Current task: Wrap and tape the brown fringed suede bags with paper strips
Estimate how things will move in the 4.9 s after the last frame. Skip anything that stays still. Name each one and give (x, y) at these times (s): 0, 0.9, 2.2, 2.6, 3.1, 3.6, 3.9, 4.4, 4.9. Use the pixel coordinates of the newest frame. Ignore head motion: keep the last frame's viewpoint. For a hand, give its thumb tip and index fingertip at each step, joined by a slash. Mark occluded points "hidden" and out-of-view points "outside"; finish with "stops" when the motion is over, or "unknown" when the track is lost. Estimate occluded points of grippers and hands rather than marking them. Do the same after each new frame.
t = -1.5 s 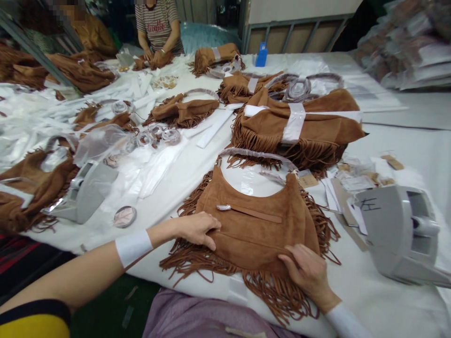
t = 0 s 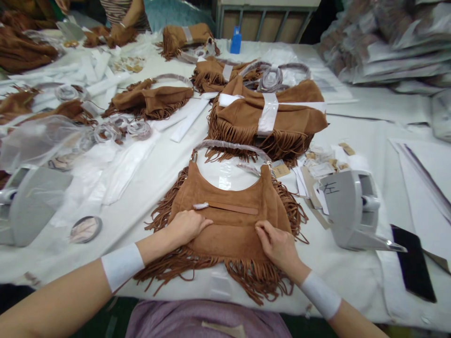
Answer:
left hand: (211, 221)/(198, 226) (220, 243)/(221, 241) (208, 229)/(215, 222) (228, 260)/(243, 246) (220, 256)/(237, 241) (220, 252)/(238, 235) (224, 256)/(239, 236) (224, 258)/(243, 238) (224, 255)/(240, 236)
right hand: (259, 229)/(258, 230) (245, 244)/(245, 242) (248, 227)/(253, 227) (250, 229)/(252, 228) (242, 234)/(238, 217) (241, 229)/(237, 216) (242, 230)/(237, 217) (247, 234)/(240, 219) (243, 231)/(238, 217)

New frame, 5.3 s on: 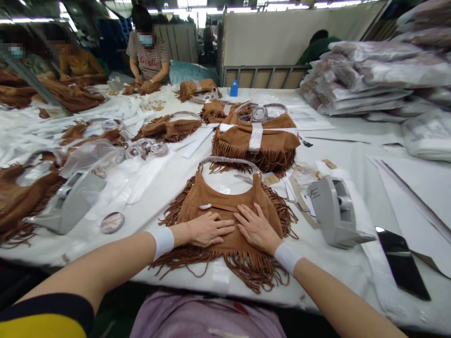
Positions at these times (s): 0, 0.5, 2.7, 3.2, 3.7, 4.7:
white folded paper strip: (197, 142) (197, 142) (189, 136) (165, 122) (176, 153) (234, 225)
left hand: (223, 243)/(236, 230) (227, 248)/(235, 230) (197, 140)/(194, 138) (172, 141)/(167, 136) (175, 148)/(184, 159) (223, 224)/(224, 222)

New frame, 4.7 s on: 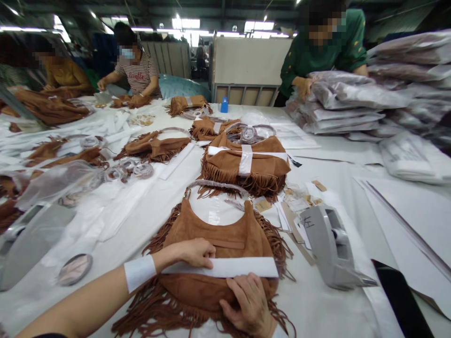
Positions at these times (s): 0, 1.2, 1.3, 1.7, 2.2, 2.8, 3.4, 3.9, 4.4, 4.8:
white folded paper strip: (220, 268) (219, 269) (219, 271) (210, 266) (216, 266) (212, 268) (216, 264) stops
left hand: (208, 265)/(210, 262) (213, 275)/(216, 265) (214, 277)/(217, 268) (217, 258)/(214, 266) (209, 269)/(205, 265) (207, 268)/(207, 264) (208, 266)/(206, 266) (208, 260)/(203, 266) (212, 289)/(225, 273) (209, 286)/(223, 272)
right hand: (227, 297)/(228, 282) (234, 299)/(246, 292) (234, 294)/(246, 289) (234, 277)/(239, 274) (235, 270)/(234, 265) (258, 265)/(255, 271) (234, 265)/(228, 256) (224, 261)/(219, 253) (224, 263)/(219, 253) (227, 220)/(227, 214)

